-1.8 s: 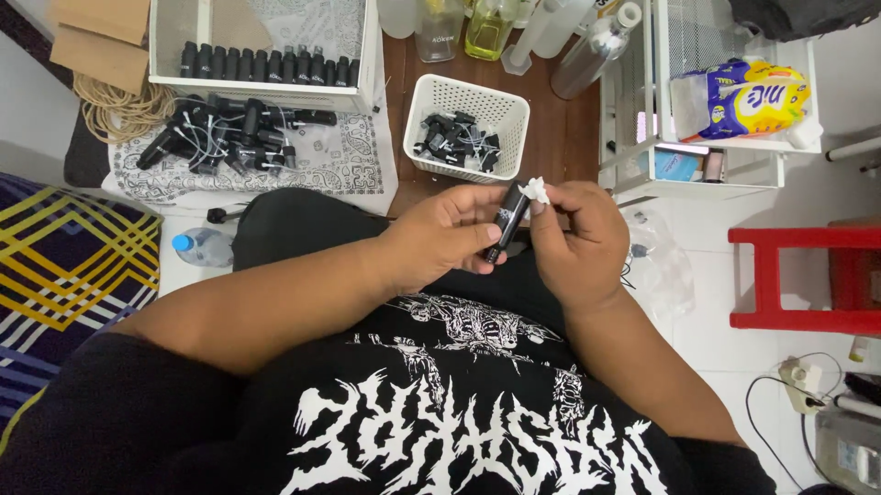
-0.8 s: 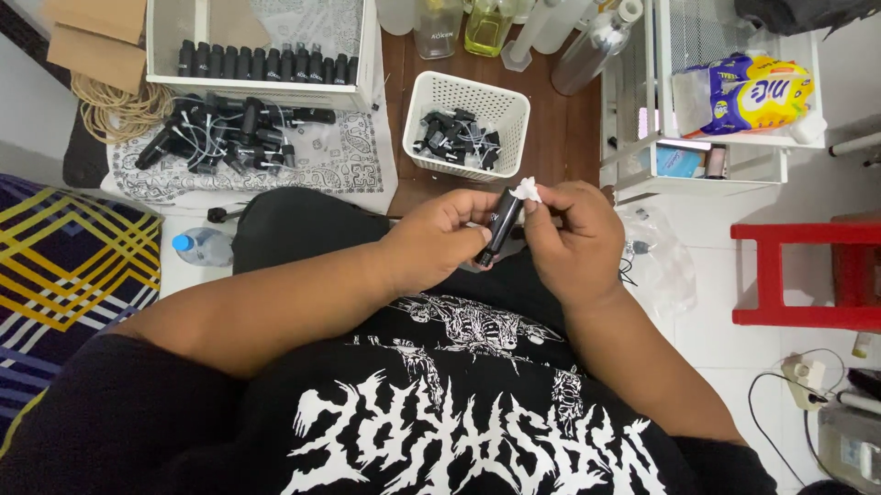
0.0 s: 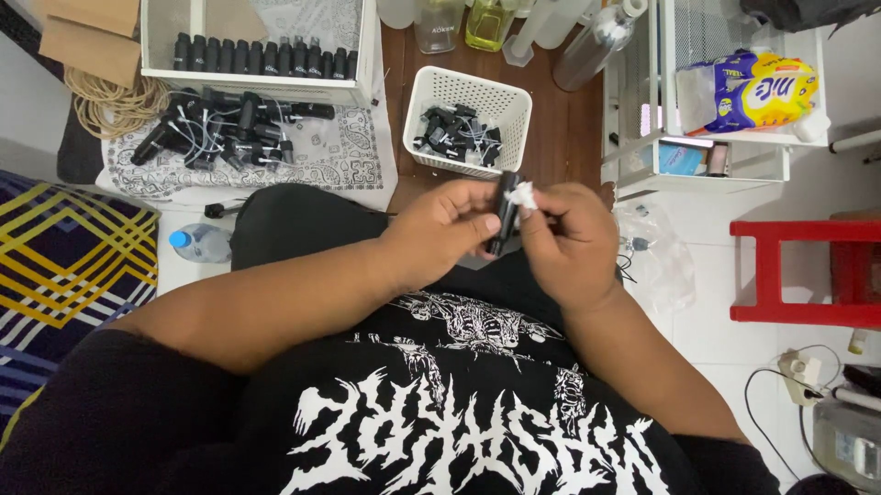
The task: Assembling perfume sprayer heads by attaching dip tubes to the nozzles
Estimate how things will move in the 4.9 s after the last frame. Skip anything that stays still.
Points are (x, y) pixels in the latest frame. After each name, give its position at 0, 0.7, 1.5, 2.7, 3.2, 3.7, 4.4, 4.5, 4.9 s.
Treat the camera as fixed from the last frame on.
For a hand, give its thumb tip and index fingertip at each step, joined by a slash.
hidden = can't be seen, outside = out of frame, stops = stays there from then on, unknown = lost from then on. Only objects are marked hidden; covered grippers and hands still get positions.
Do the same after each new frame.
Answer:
black cylindrical perfume bottle: (502, 213) (498, 196) (491, 202) (497, 204) (490, 191) (495, 214) (493, 197) (493, 208) (494, 206)
crumpled white tissue: (522, 197) (503, 207) (505, 200) (524, 183) (493, 208) (526, 189) (498, 202) (517, 189) (514, 193)
left hand: (496, 224)/(505, 197) (500, 222)/(499, 180) (490, 224)/(491, 186) (490, 221)/(500, 188) (486, 205)/(488, 175) (490, 225)/(501, 193) (482, 196)/(493, 179) (485, 208)/(494, 191) (494, 215)/(496, 191)
right hand: (527, 205)/(530, 199) (510, 213)/(516, 208) (519, 206)/(515, 194) (531, 192)/(533, 185) (494, 211)/(497, 203) (530, 193)/(534, 189) (504, 208)/(507, 203) (521, 197)/(526, 194) (519, 199)/(523, 196)

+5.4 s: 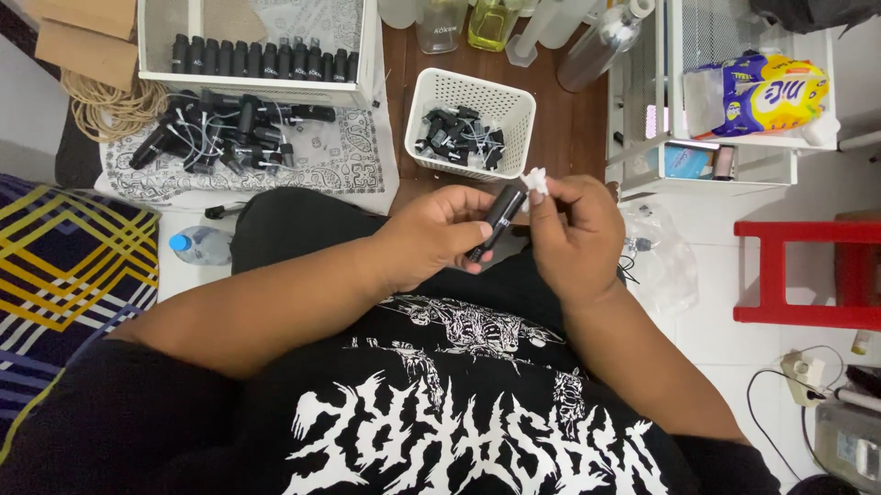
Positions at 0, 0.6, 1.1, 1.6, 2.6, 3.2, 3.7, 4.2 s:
black cylindrical perfume bottle: (497, 223) (345, 75) (300, 51) (312, 50) hidden hidden hidden hidden
crumpled white tissue: (535, 182) (537, 210) (545, 204) stops
left hand: (490, 231)/(499, 207) (354, 92)/(340, 81) (307, 58)/(300, 61) (327, 80)/(317, 71) (306, 58)/(306, 53) (284, 142)/(265, 141) (301, 152)/(287, 143) (310, 148)/(307, 146)
right hand: (541, 189)/(544, 186) (540, 205)/(539, 211) (550, 201)/(548, 202) stops

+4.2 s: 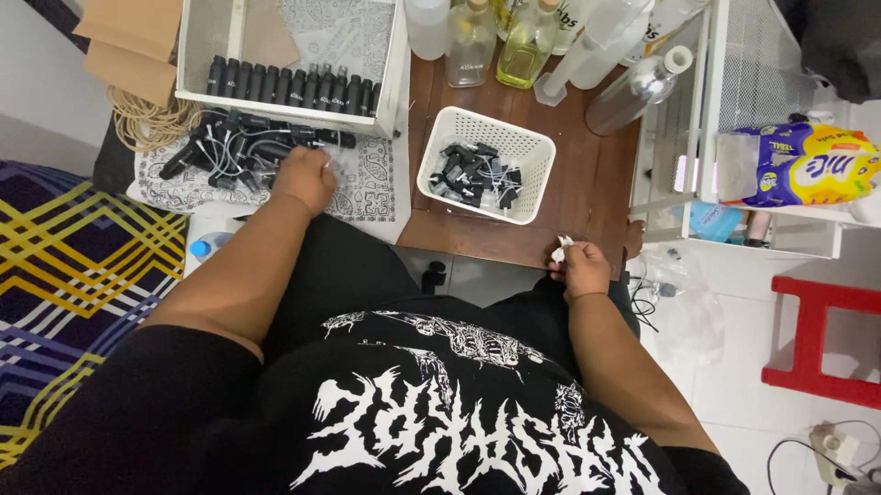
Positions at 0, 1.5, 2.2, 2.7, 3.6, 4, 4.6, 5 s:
black sprayer head: (325, 159) (362, 168) (366, 163) (385, 151) (405, 142) (403, 138) (397, 130) (391, 155)
thin translucent dip tube: hidden hidden hidden (412, 125) (421, 104) (408, 115) (411, 105) (455, 171)
left hand: (329, 170)/(328, 166) (370, 176)/(366, 163) (376, 172)/(369, 166) (390, 149)/(386, 153) (420, 136)/(408, 139) (420, 134)/(412, 138) (387, 119)/(407, 113) (362, 148)/(425, 141)

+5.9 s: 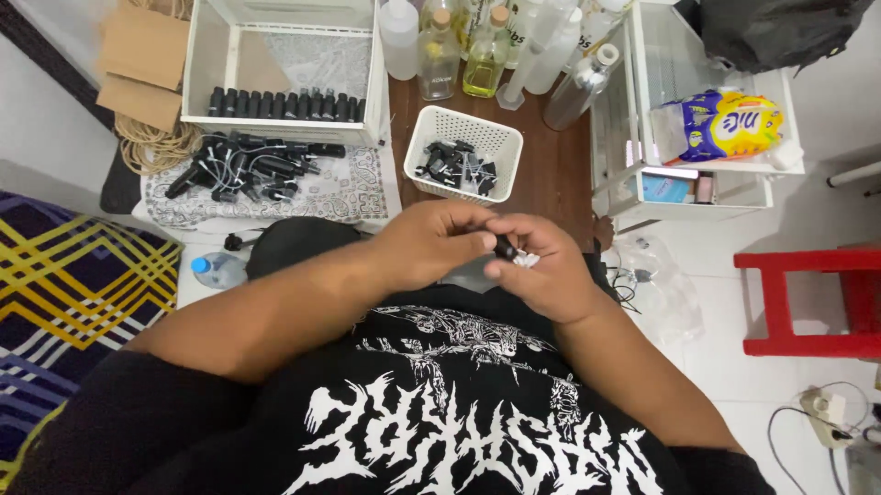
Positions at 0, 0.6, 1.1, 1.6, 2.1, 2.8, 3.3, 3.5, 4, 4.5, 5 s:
crumpled white tissue: (524, 258) (508, 258) (507, 245) (496, 250) (468, 259) (445, 221) (421, 230) (434, 230) (481, 186) (457, 208) (474, 184)
black sprayer head: (504, 247) (488, 248) (488, 235) (481, 242) (452, 250) (383, 249) (404, 249) (412, 249) (407, 250) (427, 237) (434, 240)
thin translucent dip tube: (463, 178) (481, 207) (480, 210) (478, 212) (447, 211) (420, 209) (448, 212) (463, 212) (446, 215) (468, 186) (457, 204)
left hand: (493, 234)/(507, 227) (486, 239)/(485, 194) (483, 225)/(474, 233) (480, 230)/(473, 236) (452, 241)/(451, 238) (384, 234)/(405, 228) (414, 231)/(421, 242) (425, 234)/(429, 243) (418, 243)/(421, 244) (446, 217)/(438, 225) (447, 225)/(438, 234)
right hand: (488, 270)/(496, 220) (453, 275)/(470, 220) (463, 251)/(479, 218) (458, 249)/(468, 227) (425, 265)/(434, 232) (440, 245)/(450, 209) (412, 237)/(414, 220) (425, 227)/(425, 227) (475, 184)/(480, 184) (457, 210)/(455, 211) (470, 182)/(471, 184)

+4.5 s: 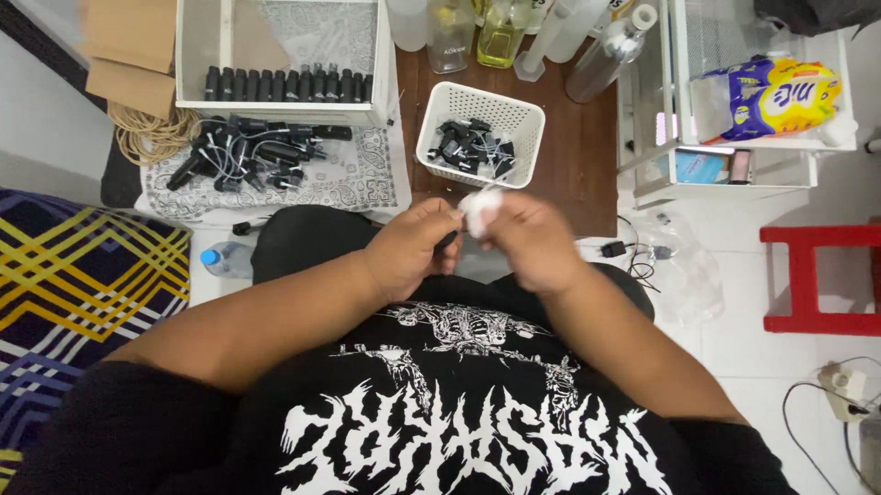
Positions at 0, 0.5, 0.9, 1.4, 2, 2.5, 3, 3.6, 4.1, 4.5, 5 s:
crumpled white tissue: (480, 209) (497, 179) (536, 130) (529, 190) (531, 236) (519, 239) (517, 230) (496, 217) (500, 219) (535, 199) (540, 195)
black sprayer head: (447, 239) (454, 242) (428, 251) (474, 261) (485, 220) (496, 227) (476, 231) (474, 241) (475, 245) (482, 247) (473, 234)
thin translucent dip tube: (491, 184) (479, 202) (456, 195) (504, 220) (478, 168) (490, 174) (486, 165) (531, 198) (528, 192) (516, 217) (513, 186)
left hand: (467, 217)/(458, 227) (468, 225)/(458, 235) (444, 226)/(440, 234) (489, 246)/(487, 252) (478, 200)/(497, 200) (494, 215)/(489, 222) (480, 210)/(487, 208) (490, 217)/(487, 235) (486, 229)/(485, 238) (498, 237)/(496, 244) (488, 214)/(488, 223)
right hand: (480, 212)/(478, 212) (492, 178)/(493, 180) (529, 130)/(533, 133) (518, 190)/(521, 195) (485, 270)/(501, 184) (470, 244)/(479, 210) (480, 254)/(498, 195) (491, 221)/(485, 214) (488, 229)/(485, 219) (528, 197)/(522, 207) (539, 202)/(528, 174)

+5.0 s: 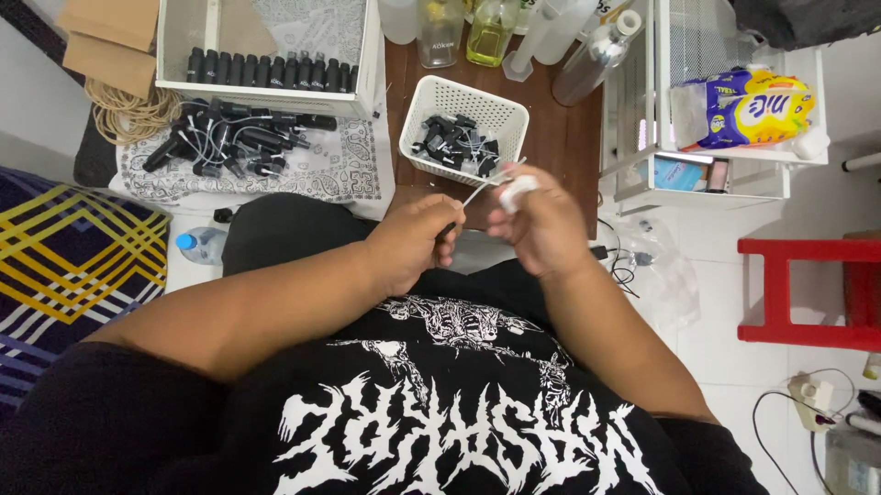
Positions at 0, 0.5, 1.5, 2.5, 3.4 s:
crumpled white tissue: (516, 193) (517, 179) (470, 203) (481, 216) (488, 232)
black sprayer head: (447, 228) (446, 231) (453, 212) (466, 216) hidden
thin translucent dip tube: (489, 182) (543, 132) hidden hidden hidden
left hand: (463, 208)/(463, 218) (463, 213)/(458, 227) (459, 208)/(453, 206) (465, 211)/(457, 209) (477, 242)/(484, 237)
right hand: (514, 200)/(506, 171) (515, 152)/(511, 161) (471, 205)/(456, 185) (471, 219)/(470, 214) (479, 233)/(481, 242)

